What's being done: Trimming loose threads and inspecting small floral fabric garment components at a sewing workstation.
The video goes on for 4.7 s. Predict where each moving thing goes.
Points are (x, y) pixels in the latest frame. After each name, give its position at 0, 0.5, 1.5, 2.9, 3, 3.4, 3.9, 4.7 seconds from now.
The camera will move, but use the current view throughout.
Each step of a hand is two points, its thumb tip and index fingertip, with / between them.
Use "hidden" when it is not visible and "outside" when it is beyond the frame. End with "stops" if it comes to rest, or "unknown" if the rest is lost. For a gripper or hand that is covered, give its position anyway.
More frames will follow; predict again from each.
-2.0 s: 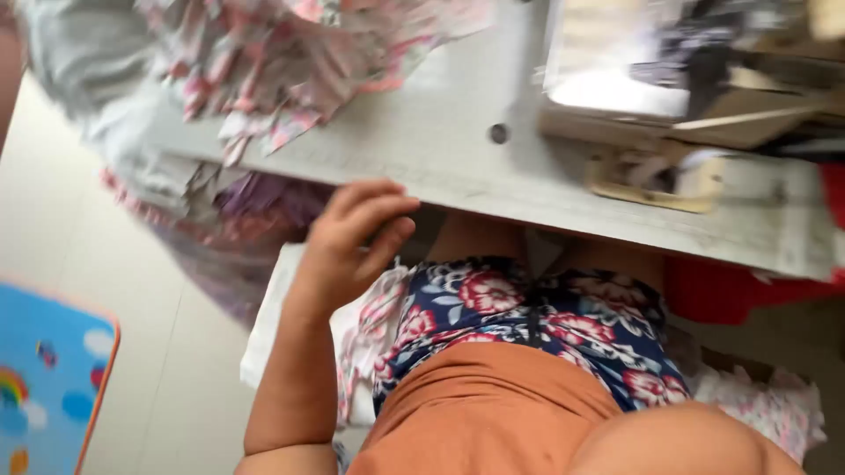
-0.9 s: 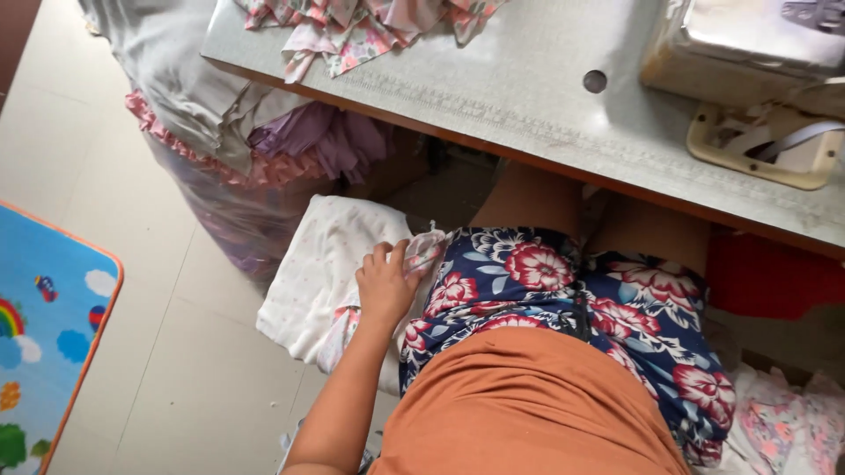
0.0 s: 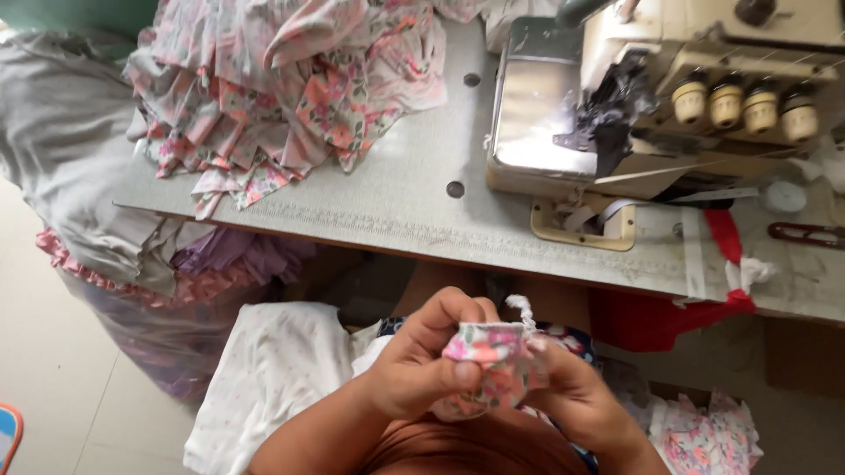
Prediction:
small pink floral garment piece: (491, 367) (516, 343) (497, 344) (473, 301) (473, 302) (479, 306) (483, 313) (479, 292)
red-handled thread snips: (808, 235) (808, 235) hidden (443, 290) (443, 293) (457, 298) (415, 305) (467, 312)
left hand: (471, 371)/(475, 338) (439, 333)/(461, 311) (416, 340)/(422, 325) (448, 316)/(442, 302) (454, 315)/(447, 303) (464, 305)/(458, 303) (441, 329)/(432, 332) (480, 309)/(480, 315)
right hand: (515, 385)/(499, 362) (591, 382)/(577, 364) unknown

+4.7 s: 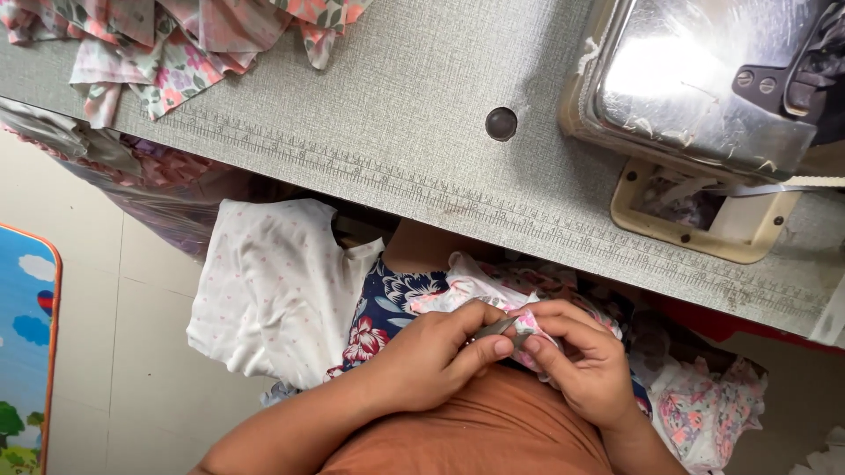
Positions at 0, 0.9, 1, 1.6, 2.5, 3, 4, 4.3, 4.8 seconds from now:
small pink floral garment piece: (508, 301) (523, 302) (527, 302) (540, 312) (483, 331) (479, 345) (513, 323) (506, 318) (515, 332)
red-handled thread snips: (486, 331) (474, 322) (467, 333) (419, 333) (12, 339) (307, 318) (272, 316) (212, 313) (314, 339)
left hand: (505, 345)/(503, 335) (499, 349)/(492, 332) (510, 360)/(496, 320) (456, 323)/(451, 331) outside/(2, 309) (342, 323)/(348, 302) (268, 275)/(286, 286) (183, 260)/(203, 269) (347, 343)/(349, 349)
right hand: (530, 341)/(520, 326) (534, 331)/(528, 320) (535, 338)/(529, 325) (513, 349)/(502, 328) (568, 371)/(546, 336) (516, 398)/(506, 377) (518, 378)/(519, 359) (580, 353)/(575, 309) (555, 398)/(551, 371)

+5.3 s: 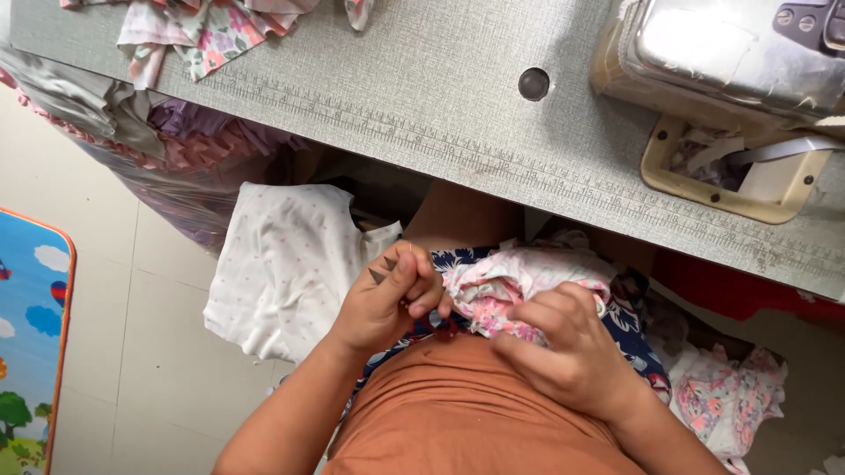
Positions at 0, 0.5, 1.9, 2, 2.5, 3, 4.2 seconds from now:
small pink floral garment piece: (522, 284) (509, 277) (501, 281) (503, 280) (521, 272) (537, 278) (553, 278)
red-handled thread snips: (403, 290) hidden (341, 293) (339, 280) (326, 271) (417, 280) (389, 284)
left hand: (410, 258)/(425, 275) (408, 272)/(420, 266) (427, 301)/(415, 300) (436, 297)/(406, 299) (419, 282)/(386, 289) (460, 277)/(433, 265) (464, 297)/(423, 293)
right hand: (493, 346)/(502, 329) (533, 323)/(540, 319) (517, 296)/(513, 289) (536, 291)/(531, 279) (584, 295)/(581, 273) (580, 308)/(588, 295) (620, 314)/(619, 269)

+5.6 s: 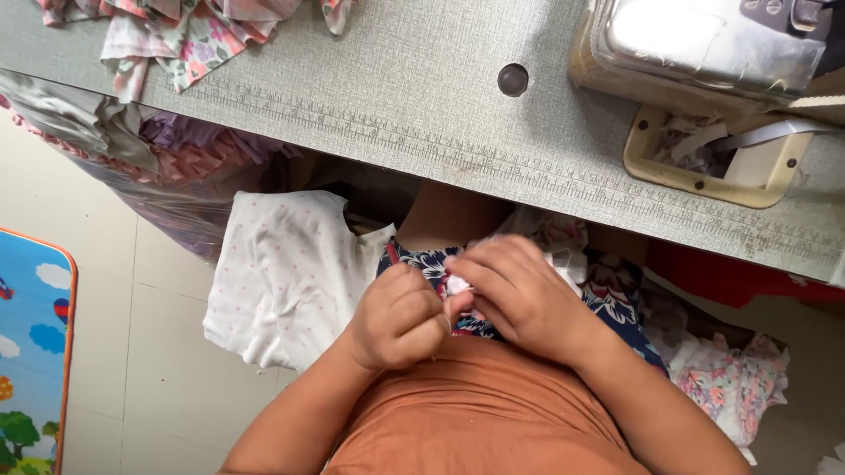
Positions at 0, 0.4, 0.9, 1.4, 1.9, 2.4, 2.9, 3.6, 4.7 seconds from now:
small pink floral garment piece: (528, 261) (511, 265) (508, 270) (503, 273) (522, 275) (574, 283) (574, 278) (574, 278) (601, 270)
red-handled thread snips: (400, 268) (354, 258) (362, 291) (396, 312) (355, 285) (231, 251) (377, 314) hidden (514, 273)
left hand: (454, 287)/(435, 320) (342, 217)/(328, 251) (440, 300)/(417, 308) (425, 285)/(413, 307) (437, 292)/(401, 299) (248, 237)/(237, 249) (366, 266)/(406, 254) (447, 237)/(453, 246) (533, 286)/(539, 266)
right hand: (467, 300)/(455, 267) (499, 293)/(472, 274) (564, 283)/(546, 247) (526, 311)/(516, 314) (602, 309)/(593, 294) (644, 321)/(638, 287) (649, 293)/(636, 278) (840, 397)/(833, 382) (689, 331)/(663, 300)

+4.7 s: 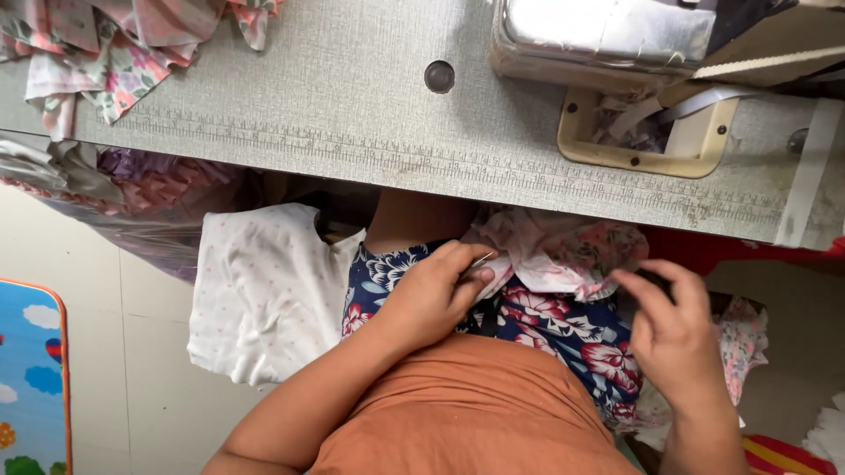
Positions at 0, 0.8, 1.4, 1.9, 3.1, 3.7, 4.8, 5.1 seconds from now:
small pink floral garment piece: (561, 255) (548, 269) (545, 267) (543, 266) (541, 267) stops
red-handled thread snips: (469, 268) (477, 311) (501, 340) (503, 332) (471, 338) (453, 301) (481, 291) (504, 332)
left hand: (487, 278)/(493, 258) (510, 310)/(509, 295) (518, 362)/(532, 302) (519, 352)/(530, 295) (505, 339)/(509, 338) (476, 288)/(490, 281) (495, 314)/(501, 246) (519, 355)/(533, 305)
right hand: (649, 306)/(621, 278) (552, 316)/(568, 302) (556, 305)/(558, 310) (553, 306)/(553, 310) (527, 309)/(534, 312) (524, 318)/(536, 286) (558, 321)/(560, 329) (555, 326)/(553, 329)

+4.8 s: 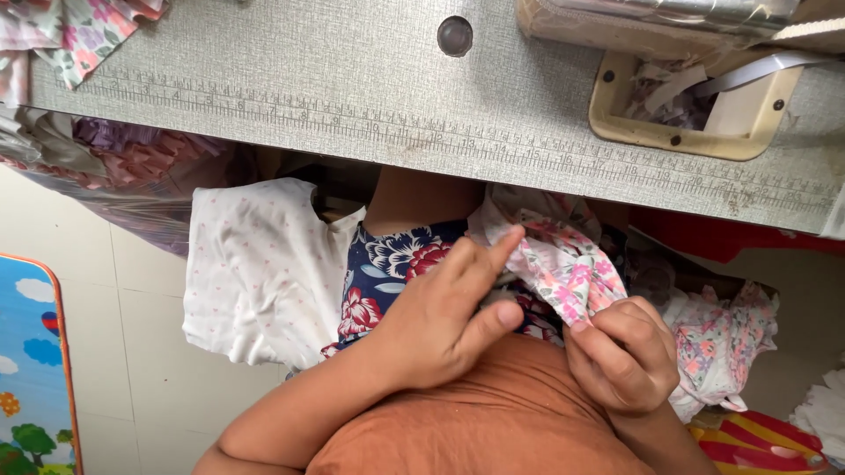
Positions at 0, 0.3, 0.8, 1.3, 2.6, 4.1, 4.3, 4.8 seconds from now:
small pink floral garment piece: (554, 261) (551, 258) (549, 258) (546, 256) (539, 253) (534, 250) (536, 256) (537, 258)
red-handled thread snips: (495, 285) (521, 331) (523, 328) (519, 327) (517, 322) (504, 328) (497, 334) (481, 337)
left hand: (512, 313)/(518, 234) (537, 357)/(553, 302) (537, 353)/(545, 298) (538, 350)/(542, 296) (536, 343)/(539, 298) (540, 331)/(540, 292) (514, 328)/(530, 303) (530, 346)/(500, 322)
right hand: (576, 315)/(580, 326) (574, 321)/(573, 326) (565, 324)/(563, 328) (562, 324)/(560, 328) (555, 329)/(556, 328) (550, 316)/(581, 330) (543, 321)/(566, 338) (562, 315)/(594, 333)

